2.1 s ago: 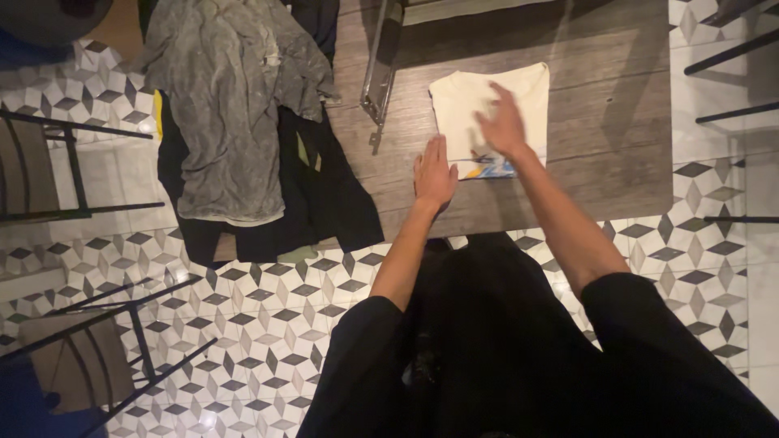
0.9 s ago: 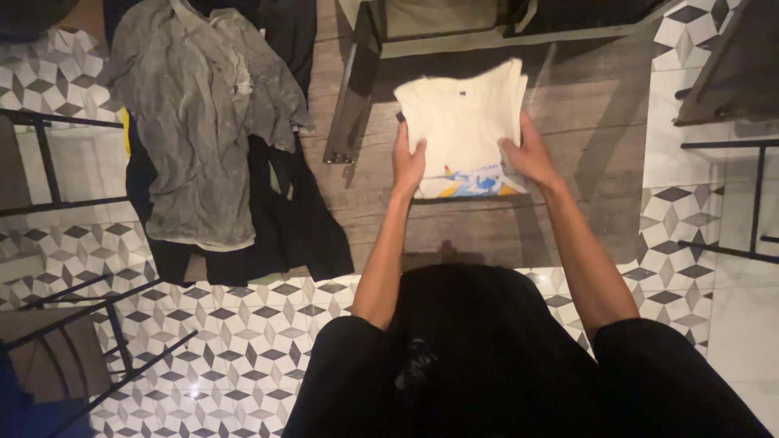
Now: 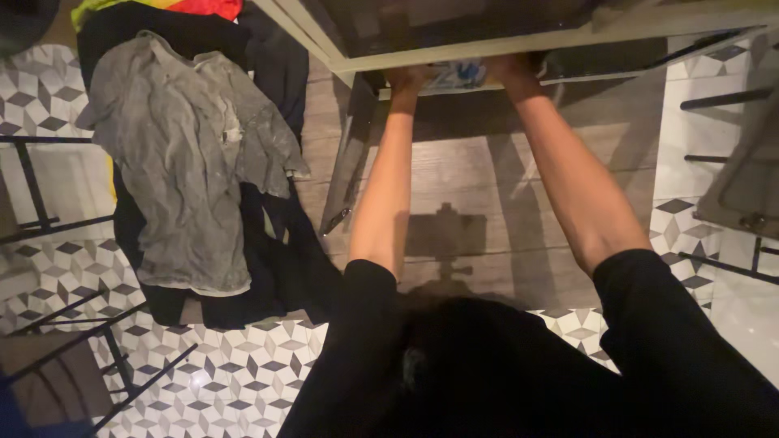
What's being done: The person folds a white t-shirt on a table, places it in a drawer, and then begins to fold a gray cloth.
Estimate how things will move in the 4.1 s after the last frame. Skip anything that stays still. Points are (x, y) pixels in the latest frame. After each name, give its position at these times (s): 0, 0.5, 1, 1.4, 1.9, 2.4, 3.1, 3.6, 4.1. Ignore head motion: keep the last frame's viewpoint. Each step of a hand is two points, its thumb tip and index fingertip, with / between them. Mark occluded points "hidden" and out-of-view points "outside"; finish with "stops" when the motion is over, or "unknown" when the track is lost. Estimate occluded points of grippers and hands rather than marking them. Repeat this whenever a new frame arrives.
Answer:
folded white t-shirt with colorful print: (453, 73) (455, 74) (451, 66) (453, 67) (451, 68) (441, 54) (427, 33) stops
left hand: (422, 39)/(415, 38) (425, 47)/(416, 45) (440, 46)/(430, 44) (440, 51)/(426, 51) (428, 62)/(423, 53) (441, 75)/(434, 56) (430, 118)/(425, 72) (408, 219)/(399, 189) (286, 226)/(245, 216)
right hand: (488, 43)/(493, 19) (490, 25)/(493, 3) (466, 39)/(464, 22) (469, 51)/(466, 37) (470, 50)/(470, 41) (447, 74)/(460, 45) (457, 104)/(478, 79) (446, 204)/(460, 171) (411, 231)/(420, 195)

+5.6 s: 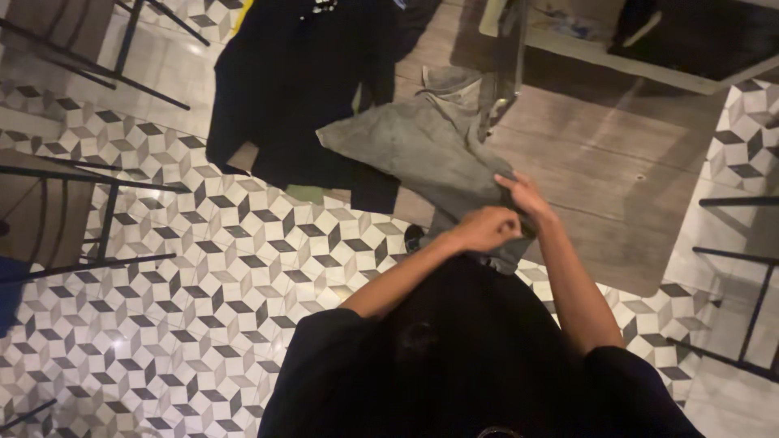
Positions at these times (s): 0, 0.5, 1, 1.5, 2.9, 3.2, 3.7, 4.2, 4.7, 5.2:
worn gray t-shirt: (438, 156) (511, 186) (535, 189) (560, 198) (562, 226) (567, 227) (560, 225) (567, 227) (552, 228) (552, 226)
dark translucent cabinet door: (509, 67) (509, 67) (509, 67) (509, 67) (509, 67) (509, 67) (509, 67) (569, 106) (585, 75) (602, 41)
left hand: (514, 234)/(515, 229) (462, 171)/(435, 148) (480, 195)/(468, 192) (462, 153)/(451, 149) (493, 187)/(475, 158) (524, 170)/(516, 130) (517, 176)/(516, 161) (543, 142)/(542, 139) (544, 159)/(531, 138) (533, 163)/(525, 148)
right hand: (504, 177)/(499, 179) (565, 189)/(576, 192) (575, 222)/(613, 212) (632, 241)/(670, 223) (620, 271)/(644, 265) (655, 264)/(659, 255) (638, 257)/(645, 253) (629, 255)/(639, 250) (612, 137)/(640, 124) (615, 72)/(621, 80)

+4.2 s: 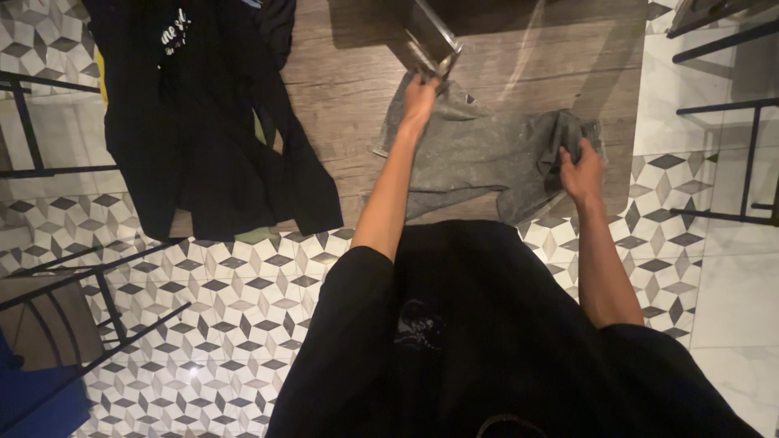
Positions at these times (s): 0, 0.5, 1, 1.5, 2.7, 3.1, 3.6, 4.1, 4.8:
worn gray t-shirt: (487, 152) (485, 151) (484, 150) (480, 154) (474, 136) (469, 136) (462, 130) (456, 122) (467, 132)
dark translucent cabinet door: (426, 34) outside outside outside hidden hidden hidden hidden hidden
left hand: (437, 72)/(439, 68) (449, 87)/(429, 71) (441, 96)/(429, 83) (428, 99)/(429, 86) (385, 96)/(372, 100) (392, 100)/(379, 95) (397, 150)/(361, 146) (353, 147)/(340, 146) (384, 184)/(370, 181)
right hand: (562, 149)/(571, 139) (493, 41)/(516, 14) outside outside (461, 65)/(476, 32) (550, 125)/(574, 113) (565, 116)/(580, 109) (576, 122)/(604, 103) (592, 128)/(595, 122)

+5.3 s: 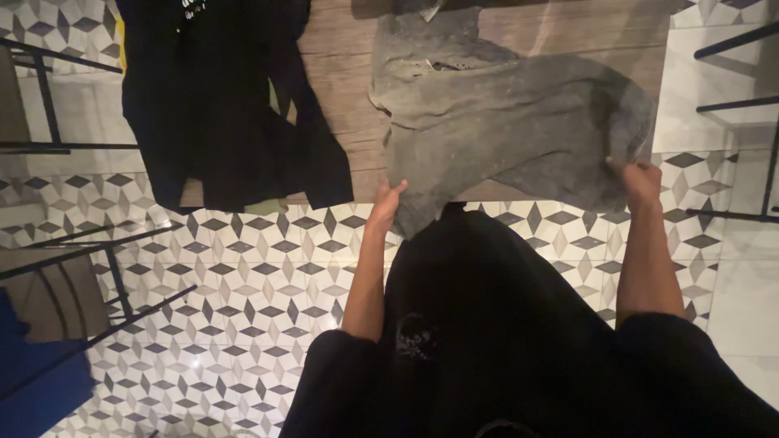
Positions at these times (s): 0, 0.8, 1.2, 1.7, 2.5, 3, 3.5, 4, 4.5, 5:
worn gray t-shirt: (499, 122) (504, 118) (496, 123) (490, 137) (487, 125) (489, 112) (492, 104) (505, 103) (500, 115) (500, 115)
left hand: (405, 179)/(398, 174) (395, 175)/(387, 173) (398, 116)/(371, 93) (431, 40)/outside outside outside outside outside (439, 99)/(431, 60) (416, 112)/(417, 75)
right hand: (611, 156)/(623, 162) (621, 156)/(682, 144) (616, 100)/(631, 74) (546, 117)/(550, 92) (527, 89)/(531, 96) (545, 58)/(558, 62) (574, 13)/(590, 13) (637, 26)/(652, 23) (527, 98)/(574, 67) (546, 105)/(594, 84)

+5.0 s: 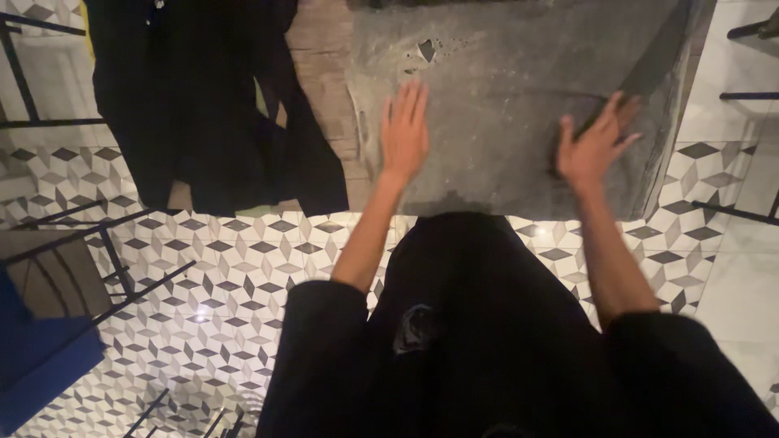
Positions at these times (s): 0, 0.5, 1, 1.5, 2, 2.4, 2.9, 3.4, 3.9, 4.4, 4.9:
worn gray t-shirt: (511, 97) (511, 97) (511, 97) (517, 132) (514, 139) (519, 142) (517, 133) (518, 142) (517, 133) stops
left hand: (422, 120)/(424, 83) (392, 194)/(389, 168) (396, 235)/(380, 229) (411, 238)/(406, 238) (412, 239)/(407, 229) (431, 258)/(412, 223) (428, 242)/(431, 212) (425, 245)/(429, 210) (413, 243)/(418, 227) (410, 200)/(415, 192) (424, 193)/(428, 187)
right hand: (565, 116)/(621, 93) (536, 178)/(571, 148) (623, 210)/(619, 212) (620, 216)/(604, 213) (488, 244)/(491, 230) (475, 244)/(475, 236) (485, 263)/(489, 215) (486, 239)/(481, 228) (499, 227)/(497, 217) (495, 215)/(494, 205) (490, 210)/(492, 204)

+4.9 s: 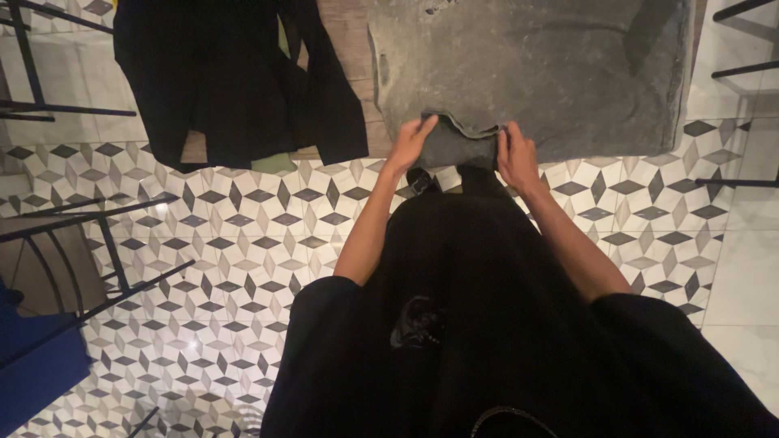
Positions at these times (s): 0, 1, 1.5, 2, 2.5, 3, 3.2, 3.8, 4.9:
left hand: (434, 127)/(438, 124) (437, 110)/(430, 103) (426, 103)/(426, 99) (440, 110)/(422, 115) (430, 94)/(425, 87) (425, 88)/(422, 86) (429, 82)/(426, 81) (448, 133)/(455, 100) (430, 122)/(424, 84)
right hand: (501, 133)/(503, 129) (503, 120)/(507, 118) (503, 117)/(506, 115) (495, 115)/(505, 109) (496, 103)/(504, 98) (500, 103)/(506, 101) (498, 99)/(506, 97) (464, 137)/(477, 100) (467, 135)/(483, 99)

